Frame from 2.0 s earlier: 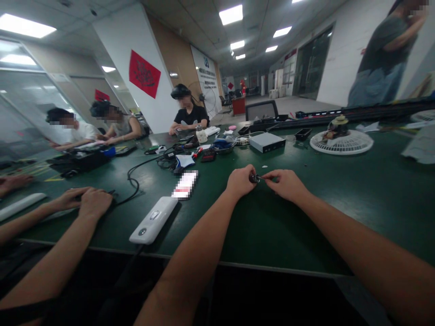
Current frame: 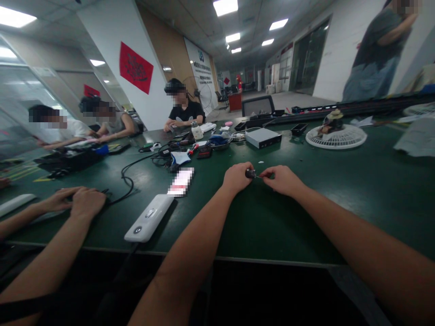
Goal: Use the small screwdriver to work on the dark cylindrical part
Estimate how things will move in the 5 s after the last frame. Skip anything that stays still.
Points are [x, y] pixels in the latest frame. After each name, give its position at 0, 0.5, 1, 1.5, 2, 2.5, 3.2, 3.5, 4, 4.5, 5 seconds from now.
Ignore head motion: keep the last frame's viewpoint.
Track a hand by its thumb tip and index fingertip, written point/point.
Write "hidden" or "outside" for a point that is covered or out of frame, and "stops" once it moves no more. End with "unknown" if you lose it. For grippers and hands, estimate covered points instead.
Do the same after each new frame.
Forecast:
small screwdriver: [263, 177] [263, 176] [263, 176] [263, 176] [261, 174] [263, 174] [265, 171] [257, 179] [268, 166] [267, 169] [265, 170]
small round end cap: hidden hidden hidden hidden hidden hidden [255, 187] [257, 181] [260, 172] hidden hidden
left hand: [250, 176]/[252, 172] [249, 176]/[252, 172] [249, 175]/[253, 172] [248, 175]/[252, 173] [247, 174]/[251, 171] [249, 175]/[252, 173] [246, 175]/[248, 170] [248, 175]/[245, 170] [256, 179]/[256, 173] [258, 181]/[259, 176] [249, 176]/[250, 172]
right hand: [264, 179]/[259, 178] [265, 178]/[259, 177] [265, 177]/[259, 176] [264, 177]/[257, 176] [262, 176]/[256, 174] [263, 175]/[257, 175] [261, 177]/[261, 179] [256, 187]/[254, 185] [263, 172]/[261, 170] [261, 176]/[264, 176] [267, 174]/[261, 169]

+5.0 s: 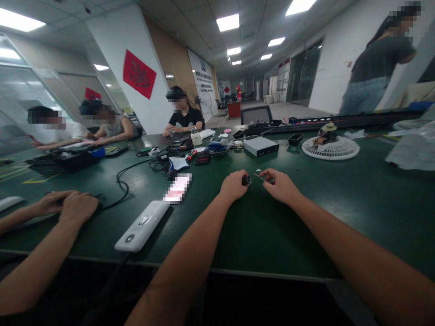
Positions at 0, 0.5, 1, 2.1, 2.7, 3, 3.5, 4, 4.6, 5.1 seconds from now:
dark cylindrical part: [246, 180] [247, 181] [248, 182] [253, 186] [246, 179] [247, 180] [247, 180] [245, 180] [251, 185] [250, 183]
left hand: [247, 184]/[248, 180] [247, 185]/[251, 181] [247, 186]/[252, 181] [256, 190]/[258, 184] [245, 182]/[246, 178] [246, 183]/[248, 180] [246, 184]/[247, 180] [250, 185]/[247, 179] [256, 189]/[254, 184] [256, 189]/[254, 184]
right hand: [264, 182]/[259, 178] [262, 187]/[255, 184] [262, 187]/[256, 186] [259, 184]/[261, 182] [262, 183]/[258, 181] [261, 187]/[256, 186] [260, 187]/[257, 187] [258, 190]/[260, 188] [259, 183]/[259, 183] [260, 183]/[259, 178]

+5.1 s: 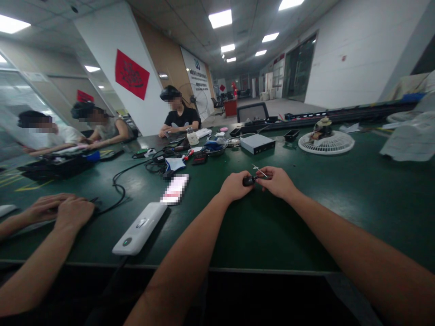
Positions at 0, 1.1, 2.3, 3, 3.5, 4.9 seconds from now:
small screwdriver: [263, 173] [258, 177] [258, 183] [264, 173] [264, 172] [260, 180]
small round end cap: [255, 192] [255, 192] [255, 192] [256, 179] hidden hidden
left hand: [253, 186]/[251, 181] [243, 181]/[242, 176] [244, 182]/[246, 179] [253, 186]/[251, 181] [257, 188]/[254, 182] [246, 182]/[249, 180]
right hand: [257, 181]/[256, 175] [257, 181]/[253, 176] [258, 185]/[254, 185] [258, 180]/[256, 178] [257, 180]/[256, 180] [258, 182]/[256, 182]

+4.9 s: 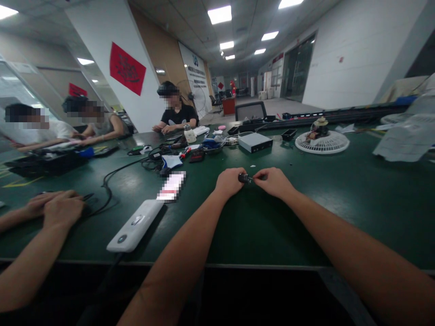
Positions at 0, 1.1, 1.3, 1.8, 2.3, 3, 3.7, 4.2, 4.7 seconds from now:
small screwdriver: [257, 178] [259, 174] [259, 171] [255, 174] [253, 182] [254, 181] [255, 183] [261, 168] [263, 165]
left hand: [243, 180]/[246, 178] [251, 184]/[250, 180] [252, 186]/[252, 182] [246, 181]/[246, 177] [241, 179]/[241, 176] [241, 179]/[243, 178] [240, 177]/[237, 174] [250, 183]/[248, 179] [253, 185]/[250, 180]
right hand: [255, 180]/[252, 181] [254, 178]/[251, 175] [253, 180]/[256, 178] [254, 175]/[254, 171] [253, 182]/[252, 183] [253, 182]/[251, 183] [252, 195]/[258, 193] [255, 178]/[253, 175] [254, 178]/[254, 170]

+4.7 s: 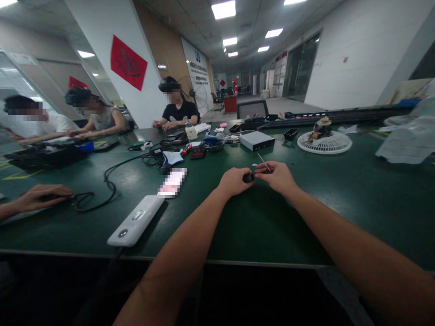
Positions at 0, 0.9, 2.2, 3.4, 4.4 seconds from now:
dark cylindrical part: [248, 177] [244, 174] [243, 175] [246, 178] [243, 186]
small screwdriver: [265, 164] [258, 171] [256, 175] [260, 167] [257, 174]
left hand: [254, 183]/[251, 178] [247, 177]/[245, 174] [243, 178]/[244, 173] [254, 183]/[249, 174] [243, 191]/[247, 187]
right hand: [256, 176]/[256, 169] [258, 173]/[256, 168] [252, 183]/[254, 184] [254, 177]/[252, 175] [264, 187]/[254, 177]

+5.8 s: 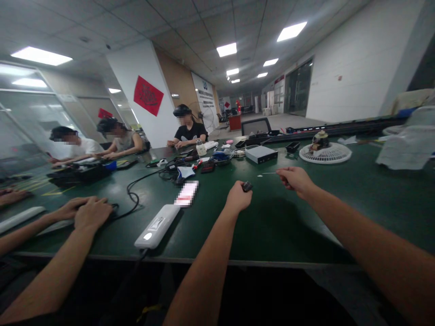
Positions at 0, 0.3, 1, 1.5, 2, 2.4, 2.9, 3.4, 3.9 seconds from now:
dark cylindrical part: [247, 187] [250, 179] stops
small screwdriver: [273, 173] [277, 176] [264, 178] [265, 177] [273, 175] [267, 181] [266, 181] [266, 178] [267, 177]
left hand: [250, 193]/[246, 187] [250, 184]/[249, 177] [252, 186]/[252, 179] stops
right hand: [277, 173]/[278, 174] [277, 167]/[276, 170] [269, 172]/[268, 174] [269, 172]/[269, 174] [276, 165]/[276, 167] [261, 190]/[266, 181] [264, 191]/[263, 181] [268, 189]/[266, 177] [265, 186]/[267, 177]

